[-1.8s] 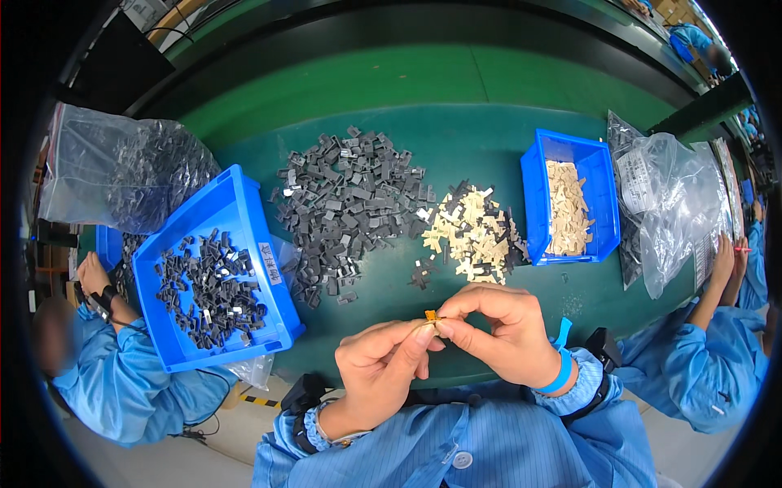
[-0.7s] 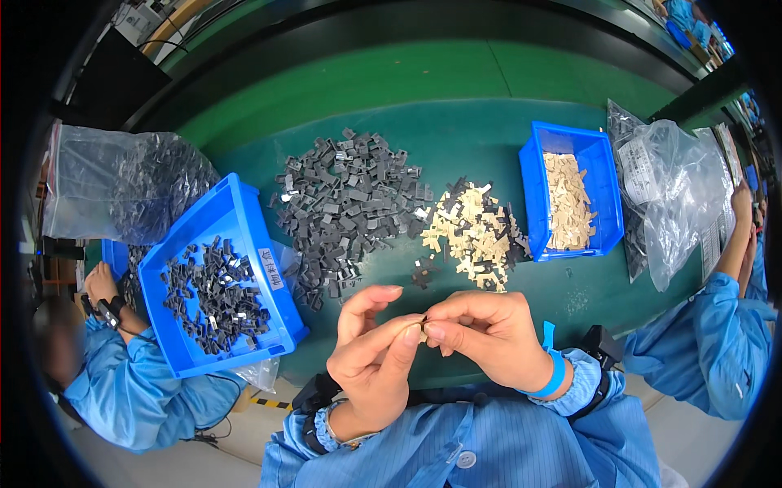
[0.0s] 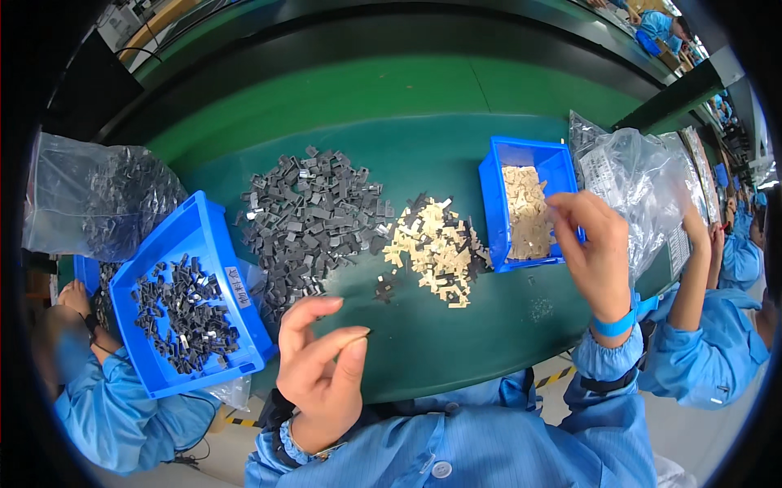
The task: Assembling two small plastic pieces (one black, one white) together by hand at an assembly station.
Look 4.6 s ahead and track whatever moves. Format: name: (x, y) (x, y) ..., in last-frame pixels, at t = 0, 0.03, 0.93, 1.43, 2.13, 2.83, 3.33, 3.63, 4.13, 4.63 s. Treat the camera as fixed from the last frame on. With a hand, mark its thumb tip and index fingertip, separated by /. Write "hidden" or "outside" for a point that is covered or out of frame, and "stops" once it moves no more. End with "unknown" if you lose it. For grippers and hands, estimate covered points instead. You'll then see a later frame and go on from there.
black adhesive flex strip: (368, 332) (372, 332) (416, 362) (428, 287) (427, 292) (429, 287) (410, 309) (413, 307) (402, 318) (403, 321)
left hand: (366, 342)/(360, 330) (370, 343)/(362, 332) (405, 372)/(412, 369) (363, 274)/(347, 255) (336, 274)/(333, 267) (336, 271)/(332, 266) (385, 342)/(397, 317) (390, 347)/(392, 320) stops
right hand: (559, 214)/(558, 210) (561, 212)/(560, 208) (427, 359)/(432, 351) (438, 288)/(442, 285) (438, 295)/(441, 290) (435, 294)/(441, 284) (408, 348)/(413, 310) (413, 342)/(417, 311) (412, 331)/(412, 321) (408, 335)/(414, 327)

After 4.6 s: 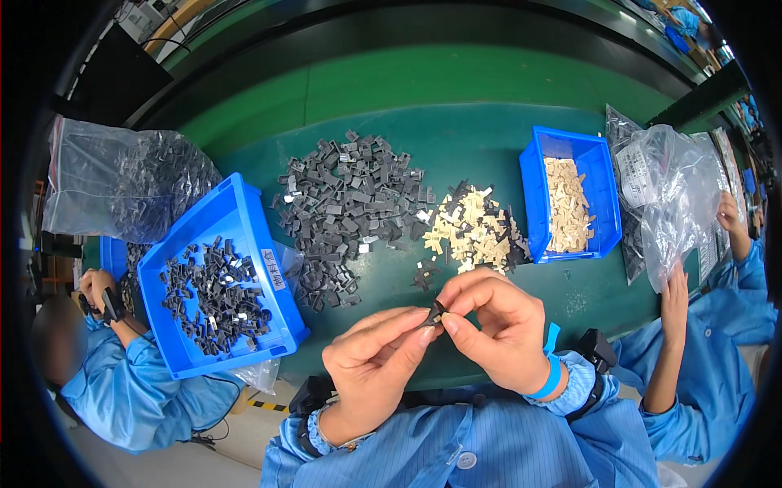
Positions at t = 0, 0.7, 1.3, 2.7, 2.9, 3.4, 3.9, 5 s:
black adhesive flex strip: (439, 309) (441, 318) (436, 319) (435, 330) (327, 347) hidden hidden hidden
dark gray plastic housing: (431, 318) (435, 326) (431, 330) (431, 333) (324, 348) hidden hidden hidden
black adhesive flex strip: hidden (422, 280) (422, 280) (422, 280) (422, 280) (422, 280) (414, 283) (422, 329)
left hand: (427, 335)/(423, 309) (427, 340)/(426, 316) (420, 342)/(420, 321) (407, 344)/(424, 328) (314, 359)/(316, 336) (282, 335)/(277, 316) (411, 310)/(408, 282) (425, 338)/(434, 328)
right hand: (443, 324)/(450, 315) (443, 330)/(458, 320) (442, 329)/(452, 313) (430, 340)/(451, 323) (441, 313)/(450, 295) (440, 281)/(433, 272) (434, 279)/(432, 275) (441, 342)/(437, 323)

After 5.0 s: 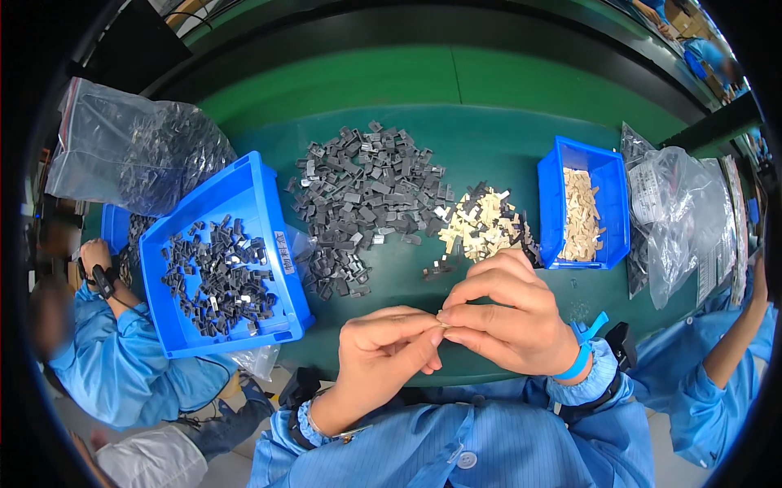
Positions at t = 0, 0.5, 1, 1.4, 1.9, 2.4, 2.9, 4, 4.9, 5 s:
black adhesive flex strip: (440, 322) (440, 328) (446, 328) (447, 315) (441, 317) (450, 318) (449, 329) (463, 351) (472, 329) (474, 326)
left hand: (436, 333)/(446, 324) (436, 341)/(442, 328) (435, 342)/(439, 331) (436, 332)/(443, 317) (429, 328)/(431, 309) (438, 333)/(443, 314) (437, 337)/(442, 334) (445, 362)/(459, 370) (406, 251)/(411, 240) (405, 250)/(407, 242)
right hand: (452, 338)/(452, 318) (452, 335)/(453, 327) (468, 315)/(470, 309) (458, 327)/(450, 317) (455, 328)/(444, 318) (456, 328)/(447, 320) (592, 234)/(596, 228) (475, 350)/(471, 344) (552, 267)/(553, 252) (553, 275)/(568, 264)

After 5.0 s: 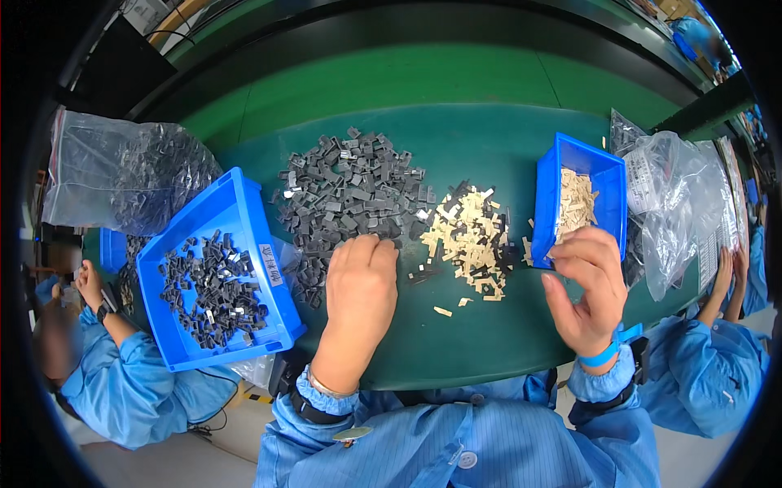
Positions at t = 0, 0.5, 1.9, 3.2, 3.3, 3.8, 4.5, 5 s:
black adhesive flex strip: (453, 333) (457, 318) (441, 315) (436, 335) (440, 327) (221, 359) hidden hidden
dark gray plastic housing: hidden (434, 326) (435, 327) (431, 339) (435, 333) (220, 362) hidden hidden
left hand: (393, 254)/(395, 247) (421, 335)/(435, 317) (429, 344)/(429, 319) (427, 349)/(433, 314) (419, 345)/(434, 317) (231, 371)/(213, 343) (378, 327)/(377, 296) (396, 293)/(427, 288)
right hand: (544, 274)/(558, 263) (443, 349)/(458, 312) (443, 331)/(451, 324) (446, 328)/(443, 333) (449, 330)/(446, 331) (449, 297)/(452, 285) (431, 286)/(423, 278) (445, 317)/(452, 304)

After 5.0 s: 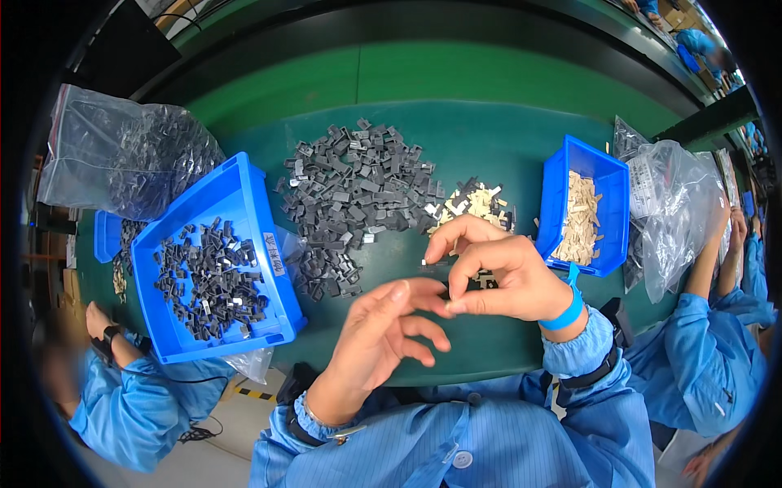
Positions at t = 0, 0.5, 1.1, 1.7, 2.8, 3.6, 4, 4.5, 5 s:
black adhesive flex strip: (446, 298) (449, 320) (442, 323) (437, 314) hidden hidden hidden hidden hidden
left hand: (402, 287)/(432, 283) (437, 331)/(447, 329) (435, 338)/(440, 328) (430, 330)/(435, 311) (378, 294)/(397, 273) (359, 257)/(363, 241) (355, 307)/(354, 294) (350, 362)/(349, 353) (373, 357)/(374, 351)
right hand: (451, 312)/(458, 298) (468, 336)/(468, 319) (470, 291)/(472, 289) (450, 320)/(442, 313) (440, 309)/(437, 299) (555, 191)/(557, 192) (563, 199)/(573, 201) (616, 258)/(669, 237) (636, 230)/(653, 217)

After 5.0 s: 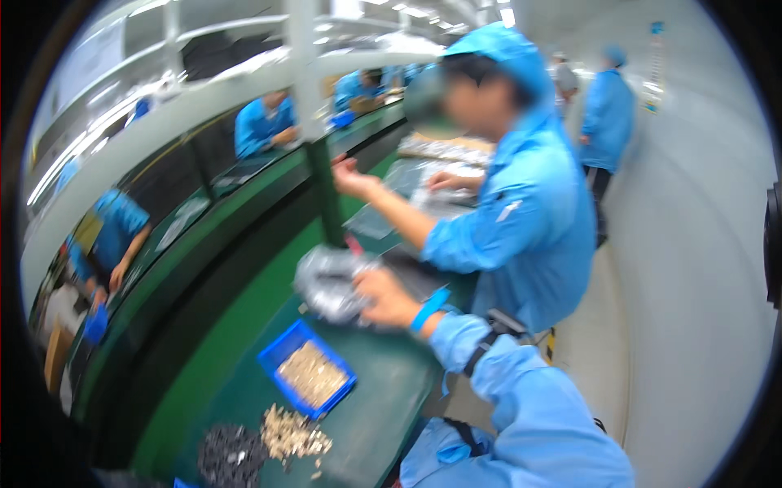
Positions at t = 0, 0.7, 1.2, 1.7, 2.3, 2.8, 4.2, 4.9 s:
black adhesive flex strip: hidden outside outside (312, 446) (313, 443) (225, 425) (300, 457) (289, 468)
pile of dark gray plastic housings: (230, 456) (230, 456) (230, 456) (230, 456) (242, 477) stops
left hand: outside outside outside (268, 451)/(236, 433) (253, 458)/(236, 449) outside outside/(291, 487) outside
right hand: (364, 312)/(360, 293) outside outside/(338, 486) (316, 443)/(316, 439) (320, 440)/(320, 436) (261, 430)/(231, 421) (323, 458)/(297, 456) outside/(288, 469)

